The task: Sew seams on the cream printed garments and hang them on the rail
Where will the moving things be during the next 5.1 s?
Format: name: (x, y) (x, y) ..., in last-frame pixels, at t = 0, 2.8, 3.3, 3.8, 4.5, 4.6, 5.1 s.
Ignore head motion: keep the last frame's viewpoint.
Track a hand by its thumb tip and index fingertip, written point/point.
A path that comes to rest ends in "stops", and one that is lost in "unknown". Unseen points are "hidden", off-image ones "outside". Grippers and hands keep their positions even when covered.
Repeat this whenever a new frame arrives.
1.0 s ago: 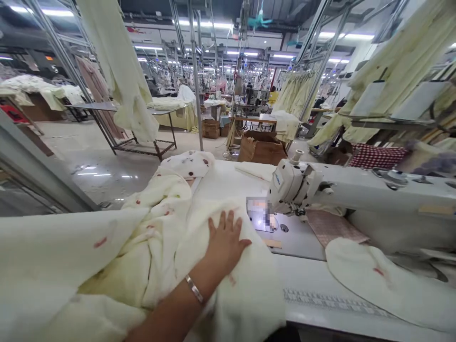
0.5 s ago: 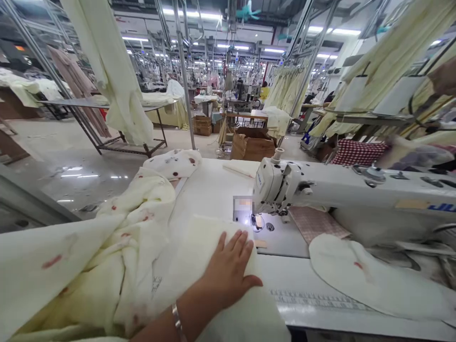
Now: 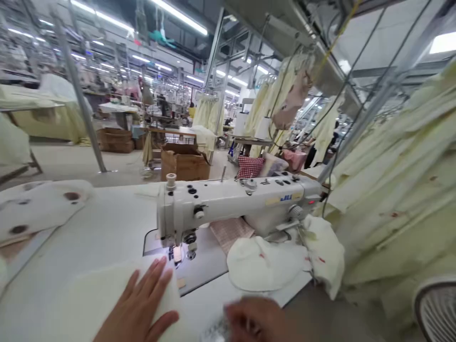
cream printed garment: (100, 304) outside outside outside outside outside outside
rounded cream pocket piece: (264, 263) outside outside outside (153, 317) (149, 288) (146, 251)
left hand: (172, 312)/(175, 272) (181, 305)/(174, 274) (176, 291)/(174, 262) (175, 312)/(172, 284) (159, 299)/(162, 266) (156, 276)/(161, 249) (156, 248)/(158, 228)

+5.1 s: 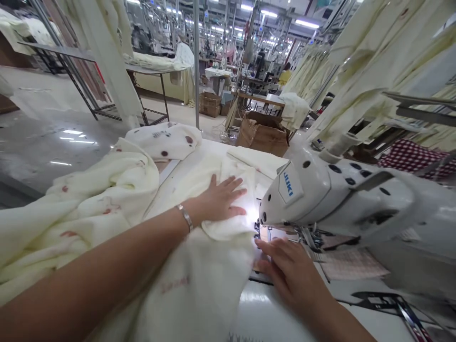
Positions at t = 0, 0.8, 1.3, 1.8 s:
cream printed garment: (142, 233) outside (50, 329) outside
rounded cream pocket piece: (228, 209) (237, 311) outside outside
left hand: (246, 216)/(247, 195) (219, 221)/(241, 213) (226, 261)/(233, 262) outside/(272, 331)
right hand: (267, 262)/(257, 245) (276, 323)/(284, 335) outside/(312, 322) outside

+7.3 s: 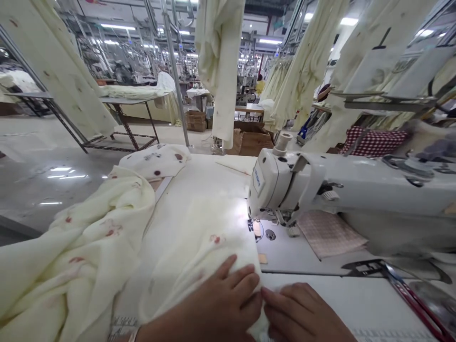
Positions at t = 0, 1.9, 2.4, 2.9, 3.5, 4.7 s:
cream printed garment: (135, 256) (253, 306) (204, 239) (178, 261) (132, 271) (144, 267)
right hand: (273, 320)/(264, 307) (253, 323)/(246, 268) (252, 305)/(253, 263) (248, 334)/(257, 277) (253, 322)/(248, 304) (264, 317)/(247, 315)

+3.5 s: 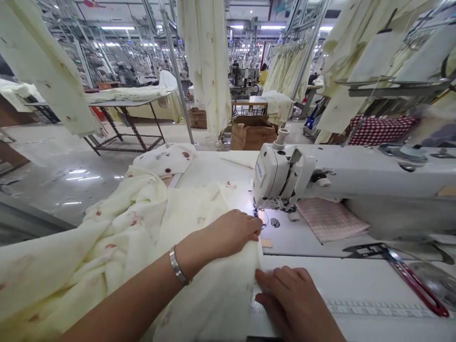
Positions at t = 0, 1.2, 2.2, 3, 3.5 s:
cream printed garment: (157, 252) (166, 249) (169, 234) (197, 196) (205, 207)
left hand: (257, 236)/(253, 238) (255, 226)/(254, 230) (255, 235)/(259, 228) (248, 204)/(249, 205) (247, 242)/(257, 230)
right hand: (260, 294)/(255, 280) (269, 287)/(254, 287) (271, 258)/(260, 257) (255, 233)/(258, 230) (183, 235)/(180, 216)

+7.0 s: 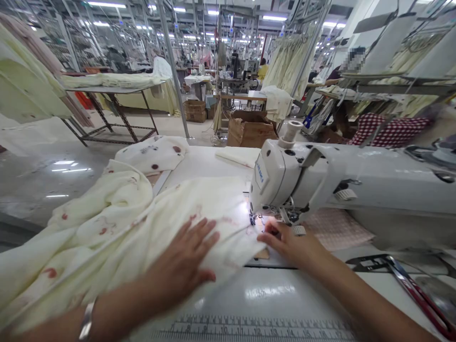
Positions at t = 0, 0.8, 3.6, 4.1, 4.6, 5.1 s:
cream printed garment: (135, 247) (139, 266) (38, 136) stops
left hand: (220, 283)/(225, 242) (253, 258)/(253, 236) unknown
right hand: (259, 230)/(268, 230) (268, 259)/(264, 229) unknown

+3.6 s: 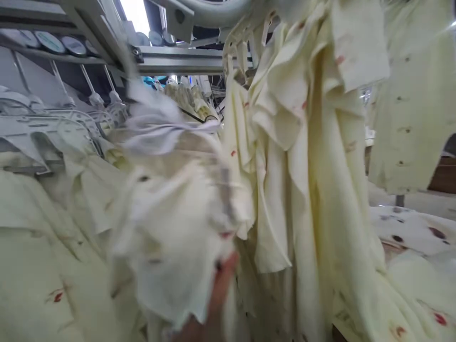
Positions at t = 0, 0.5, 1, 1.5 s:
cream printed garment: hidden hidden (389, 316) (389, 331)

